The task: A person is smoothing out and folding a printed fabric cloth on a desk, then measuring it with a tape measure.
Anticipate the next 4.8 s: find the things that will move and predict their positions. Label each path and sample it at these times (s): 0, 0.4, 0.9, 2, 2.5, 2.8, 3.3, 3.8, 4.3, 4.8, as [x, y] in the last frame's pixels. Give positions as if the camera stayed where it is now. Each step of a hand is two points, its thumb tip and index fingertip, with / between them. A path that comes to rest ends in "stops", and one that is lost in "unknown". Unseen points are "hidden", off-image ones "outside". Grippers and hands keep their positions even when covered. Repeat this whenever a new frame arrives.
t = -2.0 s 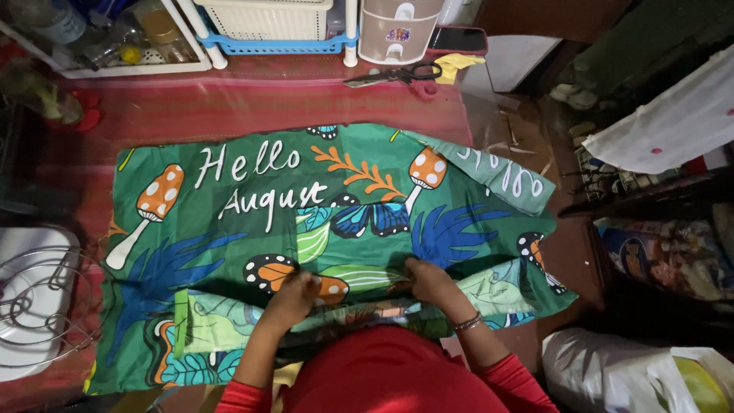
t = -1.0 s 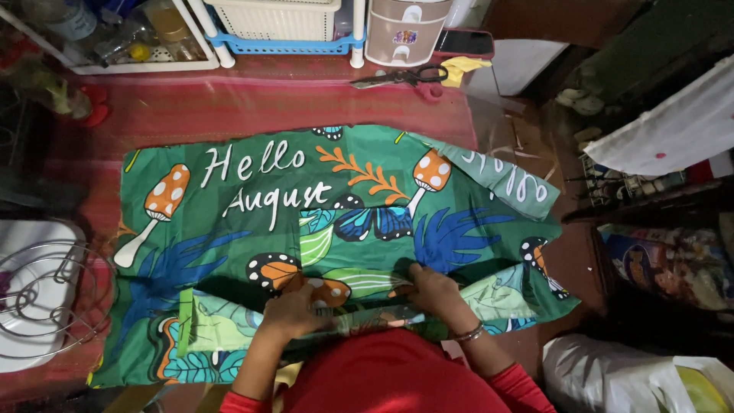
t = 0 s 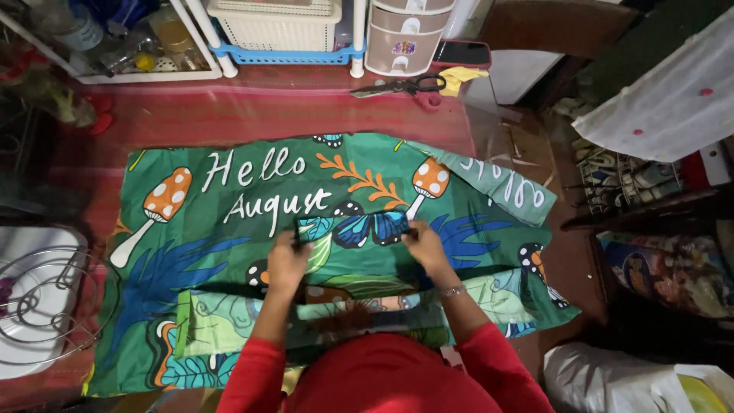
left hand: [310, 246]/[294, 236] [311, 236]/[302, 226] [310, 229]/[306, 213] [377, 286]/[392, 259] [375, 288]/[390, 259] [357, 259]/[355, 228] [259, 239]/[229, 223] [253, 246]/[225, 230] [324, 235]/[308, 231] [320, 229]/[317, 225]
right hand: [402, 236]/[409, 225] [403, 227]/[406, 222] [401, 219]/[407, 217] [399, 223]/[399, 220] [398, 218]/[402, 209] [381, 254]/[379, 229] [465, 217]/[487, 205] [497, 197]/[514, 178] [415, 213]/[424, 216] [410, 215]/[416, 214]

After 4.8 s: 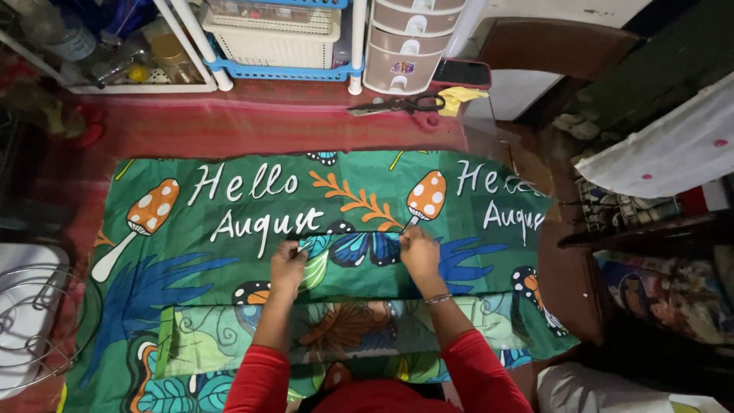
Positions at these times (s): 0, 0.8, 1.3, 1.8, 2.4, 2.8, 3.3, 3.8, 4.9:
long butterfly-print fabric panel: [344, 329] [344, 329] [344, 329] [344, 329] [344, 329] [339, 332] [341, 329] [347, 317] [346, 306]
small butterfly-print fabric piece: [350, 264] [346, 271] [349, 281] [348, 275] [351, 277] [386, 276] stops
left hand: [306, 251]/[303, 246] [301, 271]/[290, 248] [405, 311]/[408, 282] [402, 311]/[407, 281] [395, 315]/[398, 286] [237, 361]/[219, 363] [195, 340]/[183, 340] [223, 265]/[192, 257] [279, 290]/[255, 263]
right hand: [400, 237]/[406, 236] [368, 290]/[369, 256] [388, 239]/[386, 229] [389, 237]/[388, 234] [400, 228]/[398, 221] [465, 335]/[466, 325] [510, 337]/[519, 315] [518, 242]/[530, 239] [480, 291]/[497, 268]

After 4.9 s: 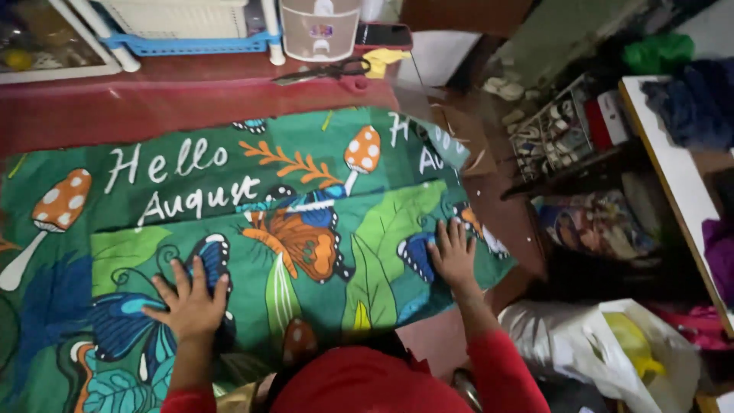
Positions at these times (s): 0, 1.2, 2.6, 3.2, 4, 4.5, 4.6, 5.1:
left hand: [228, 278]/[197, 255] [242, 311]/[213, 288] [171, 274]/[131, 264] [277, 315]/[248, 296] [292, 344]/[254, 338] [217, 381]/[167, 380] [211, 382]/[163, 380] [242, 359]/[201, 365]
right hand: [429, 244]/[441, 219] [425, 260]/[437, 238] [414, 192]/[421, 174] [444, 205]/[447, 192] [441, 215]/[445, 200] [408, 266]/[412, 237] [409, 267]/[411, 237] [417, 228]/[413, 205]

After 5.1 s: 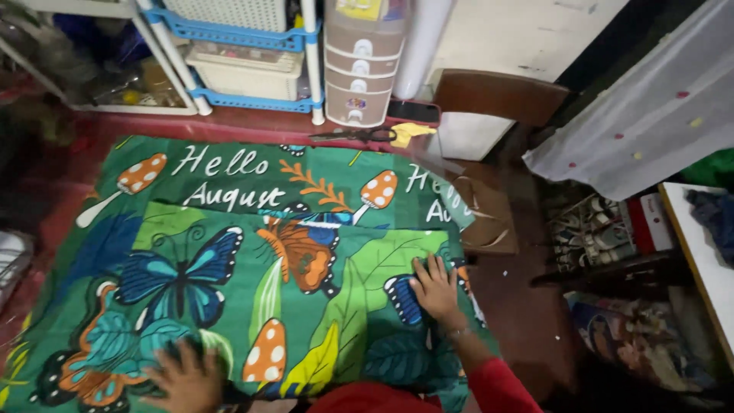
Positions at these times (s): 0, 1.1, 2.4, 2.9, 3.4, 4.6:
large green "Hello August" printed cloth: [292, 195] [292, 195] [287, 217] [292, 215] [274, 212] [290, 196]
left hand: [214, 345]/[180, 336] [325, 337]/[299, 314] outside outside outside [75, 385]/[73, 371]
right hand: [411, 278]/[414, 256] [385, 295]/[387, 268] [448, 406]/[436, 404] outside/[436, 412] outside outside

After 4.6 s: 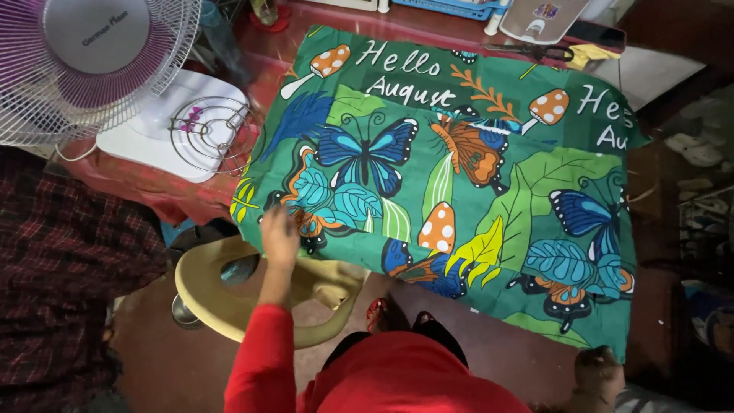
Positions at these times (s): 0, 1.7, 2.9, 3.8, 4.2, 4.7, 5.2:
left hand: [287, 220]/[287, 208] [278, 286]/[262, 285] [365, 179]/[346, 158] [374, 133]/[353, 116] [403, 97]/[389, 82] [408, 47]/[387, 34] [374, 61]/[369, 47]
right hand: [593, 346]/[590, 362] [620, 357]/[616, 360] [564, 220]/[582, 200] [581, 177]/[596, 162] [558, 128]/[567, 112] [604, 111]/[615, 99] [632, 150]/[641, 143]

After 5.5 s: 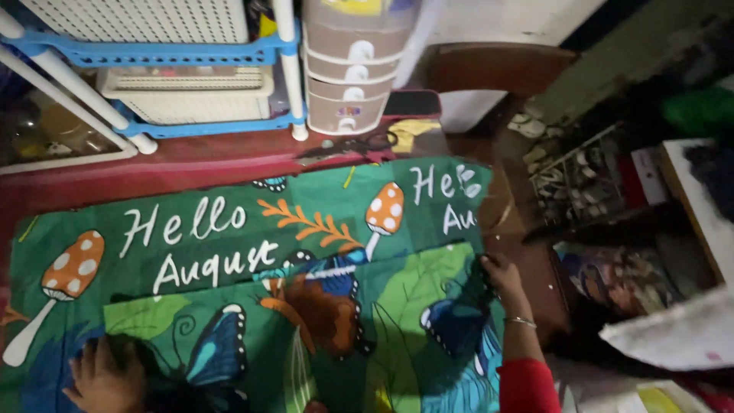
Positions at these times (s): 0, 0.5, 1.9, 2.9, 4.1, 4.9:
long butterfly-print fabric panel: [310, 356] [314, 351] [311, 353] [313, 334] stops
left hand: [128, 337]/[101, 327] [107, 358]/[102, 358] [102, 341]/[93, 351] [122, 342]/[104, 368] [320, 357]/[283, 350] [213, 404]/[173, 395]
right hand: [482, 256]/[481, 257] [462, 255]/[471, 259] [459, 234]/[465, 237] [504, 278]/[513, 286] [463, 335]/[473, 303] [399, 332]/[399, 305]

